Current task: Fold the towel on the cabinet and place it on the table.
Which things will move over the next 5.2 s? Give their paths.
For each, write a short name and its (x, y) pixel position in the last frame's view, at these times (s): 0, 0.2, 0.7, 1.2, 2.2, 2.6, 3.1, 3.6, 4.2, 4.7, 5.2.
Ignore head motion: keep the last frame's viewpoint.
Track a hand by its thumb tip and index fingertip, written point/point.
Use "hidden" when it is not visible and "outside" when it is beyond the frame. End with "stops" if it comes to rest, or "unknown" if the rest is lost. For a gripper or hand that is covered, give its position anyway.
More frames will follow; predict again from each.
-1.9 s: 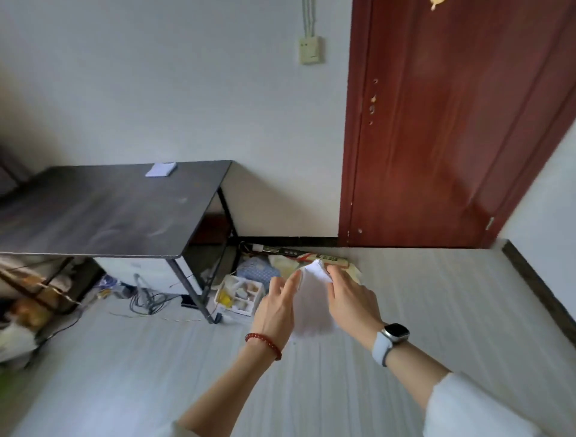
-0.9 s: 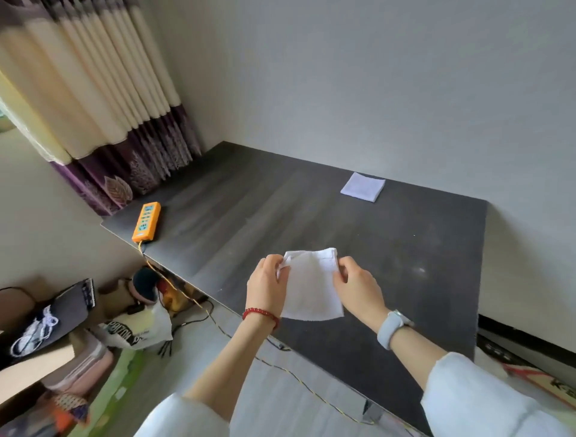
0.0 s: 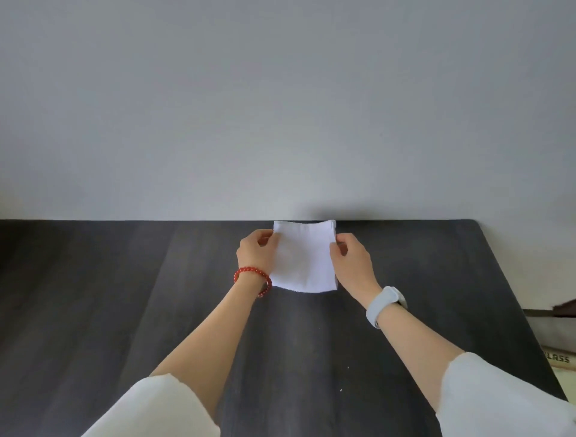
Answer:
left hand: (275, 233)/(276, 231) (273, 225)/(274, 225) (273, 232)/(273, 233) (269, 251)/(261, 233) unknown
right hand: (335, 242)/(330, 240) (328, 233)/(325, 232) (323, 237)/(324, 231) (336, 251)/(343, 234) unknown

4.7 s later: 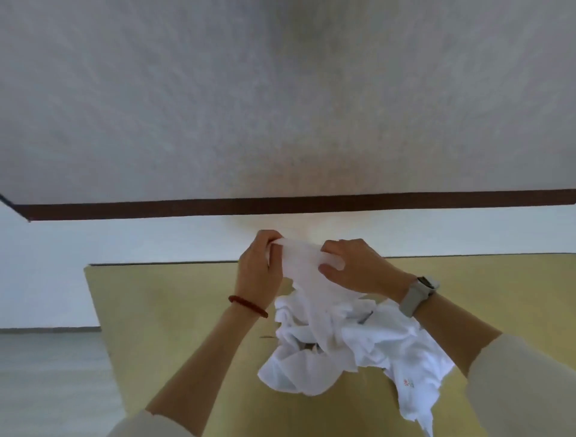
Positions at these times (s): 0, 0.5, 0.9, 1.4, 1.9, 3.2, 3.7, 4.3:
small white towel: (313, 284) (82, 243) (164, 331) (187, 338) (159, 302) (186, 342) (189, 340) (183, 341)
left hand: (275, 240)/(280, 238) outside (141, 399)/(150, 393) (126, 365)/(127, 362) (80, 313)/(77, 312) (113, 356)/(117, 350) (121, 345)/(124, 341) (119, 338)/(115, 333)
right hand: (318, 261)/(320, 254) (118, 195)/(117, 197) (226, 340)/(224, 346) (230, 310)/(230, 310) (199, 257)/(194, 255) (222, 291)/(218, 291) (221, 287)/(219, 285) (214, 290)/(213, 287)

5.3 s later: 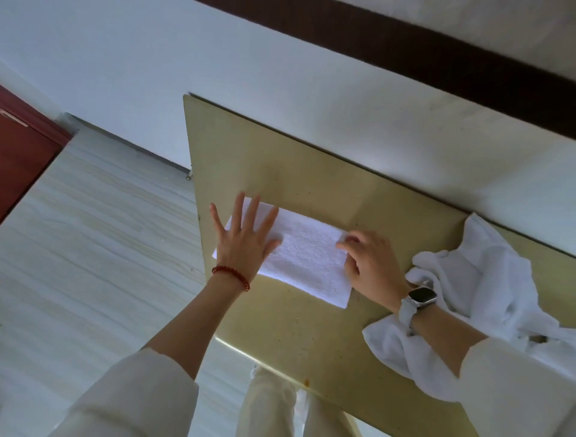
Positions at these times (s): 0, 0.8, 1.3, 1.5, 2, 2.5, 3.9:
small white towel: (288, 251) (280, 238) (280, 242) (281, 245) (279, 247) (278, 247) (293, 279)
left hand: (276, 235)/(268, 208) (296, 299)/(295, 291) (294, 305)/(296, 292) (290, 312)/(294, 302) (283, 314)/(284, 315) (287, 316)/(283, 308) (305, 325)/(277, 284)
right hand: (352, 254)/(340, 248) (348, 268)/(346, 272) (353, 276)/(346, 276) (347, 282)/(342, 283) (343, 290)/(335, 287) (352, 283)/(333, 285) (335, 262)/(341, 271)

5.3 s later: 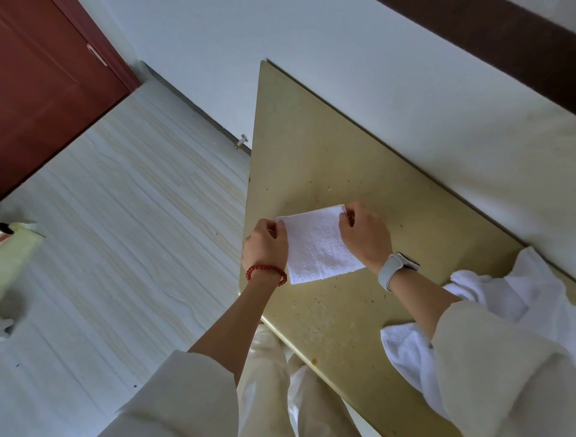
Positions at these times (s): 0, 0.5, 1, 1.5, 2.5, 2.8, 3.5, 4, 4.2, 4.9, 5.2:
small white towel: (317, 244) (316, 244) (314, 243) (318, 243) (313, 236) (275, 213) outside hidden hidden hidden hidden
left hand: (275, 219)/(277, 227) (279, 220)/(271, 223) (304, 253)/(296, 227) (309, 251)/(295, 227) (301, 250)/(273, 220) (268, 235)/(267, 212) outside unknown
right hand: (345, 212)/(345, 215) (350, 215)/(346, 205) (327, 244)/(330, 216) (351, 221)/(355, 216) (342, 217)/(334, 209) (313, 188)/(303, 178) outside outside unknown

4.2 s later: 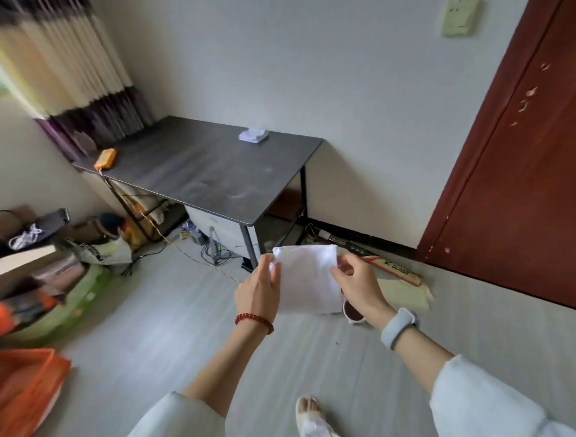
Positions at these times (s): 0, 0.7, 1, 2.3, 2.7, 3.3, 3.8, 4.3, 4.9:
small white towel: (307, 279) (183, 168) (181, 151) (244, 129) (244, 128) (238, 123) (238, 123) hidden hidden
left hand: (274, 260)/(271, 255) (167, 163)/(168, 164) (176, 144)/(179, 147) (240, 126)/(240, 129) (240, 128)/(244, 126) (236, 122)/(239, 118) (211, 98)/(217, 96) (263, 149)/(278, 148) unknown
right hand: (332, 268)/(331, 267) (194, 157)/(196, 161) (195, 149)/(194, 150) (254, 128)/(256, 130) (250, 130)/(256, 129) (249, 125)/(252, 123) (232, 104)/(234, 104) (275, 186)/(282, 186) unknown

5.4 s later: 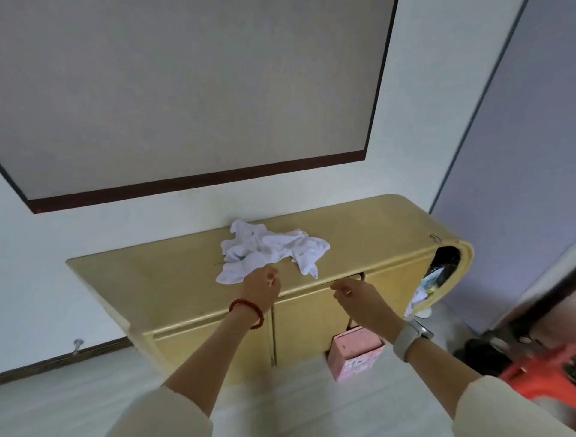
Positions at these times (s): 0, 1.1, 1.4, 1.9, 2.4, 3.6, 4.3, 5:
small white towel: (295, 244) (298, 232) (300, 199) (344, 179) (364, 187) (366, 231) (355, 237) (355, 238)
left hand: (277, 277)/(278, 272) (286, 225)/(283, 226) (296, 188)/(293, 186) (322, 162)/(318, 165) (341, 171)/(338, 174) (359, 233)/(363, 236) (335, 235)/(337, 237) (337, 236)/(332, 235)
right hand: (341, 290)/(330, 288) (299, 214)/(297, 217) (303, 175)/(299, 178) (361, 160)/(361, 163) (380, 155)/(380, 158) (381, 208)/(377, 210) (360, 209)/(358, 212) (357, 212)/(354, 211)

